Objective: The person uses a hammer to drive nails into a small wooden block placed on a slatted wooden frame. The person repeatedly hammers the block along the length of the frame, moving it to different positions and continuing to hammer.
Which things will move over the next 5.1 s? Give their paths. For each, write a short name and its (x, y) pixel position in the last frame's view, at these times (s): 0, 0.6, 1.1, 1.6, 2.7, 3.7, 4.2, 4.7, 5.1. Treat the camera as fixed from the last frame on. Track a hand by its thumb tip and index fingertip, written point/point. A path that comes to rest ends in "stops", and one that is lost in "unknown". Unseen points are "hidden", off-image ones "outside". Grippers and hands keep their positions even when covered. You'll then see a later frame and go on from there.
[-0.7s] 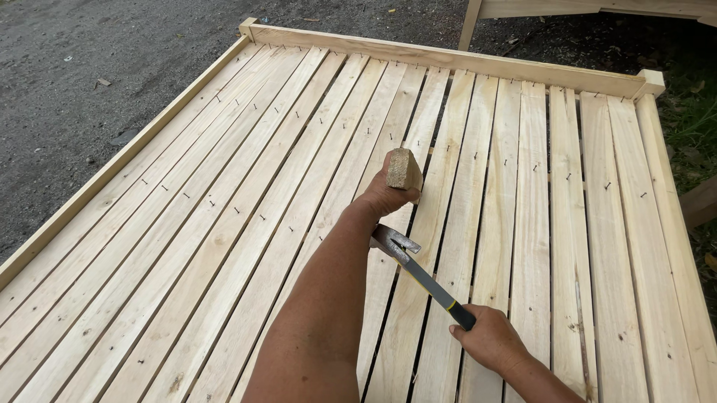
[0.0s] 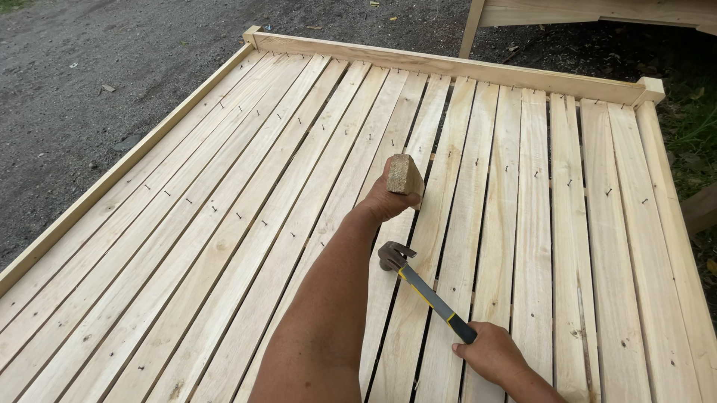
claw hammer with gray and yellow handle: (426, 292) (426, 282) (425, 285) (422, 293) (420, 297) (419, 295) (422, 290) (424, 288) (417, 274)
small wooden block: (404, 177) (406, 177) (408, 176) (409, 174) (433, 153) (356, 47) (343, 157) stops
left hand: (420, 202)/(406, 155) (423, 201)/(407, 155) (425, 201)/(410, 155) (436, 199)/(422, 158) (438, 174)/(431, 140) (355, 27)/(341, 12) (351, 161)/(337, 123) (345, 167)/(332, 128) (353, 167)/(335, 130)
right hand: (455, 349)/(464, 344) (454, 338)/(464, 333) (456, 343)/(462, 336) (457, 347)/(461, 342) (458, 348)/(459, 350) (452, 349)/(459, 347) (454, 349)/(466, 344) (455, 348)/(464, 348) (437, 327)/(449, 327)

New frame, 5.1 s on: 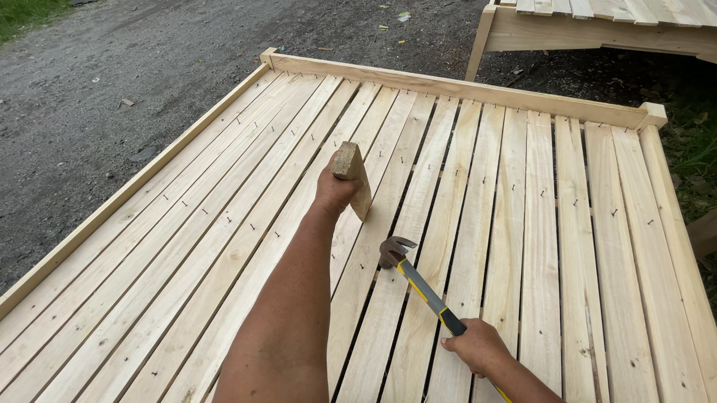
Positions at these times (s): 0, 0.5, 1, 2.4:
claw hammer with gray and yellow handle: (425, 290) (410, 155) (401, 192) (414, 273)
left hand: (363, 183)/(347, 147) (366, 182)/(357, 164) (364, 189)/(354, 174) (367, 198)/(359, 183)
right hand: (444, 344)/(456, 345) (423, 224)/(441, 230) (421, 253)/(436, 253) (428, 325)/(445, 332)

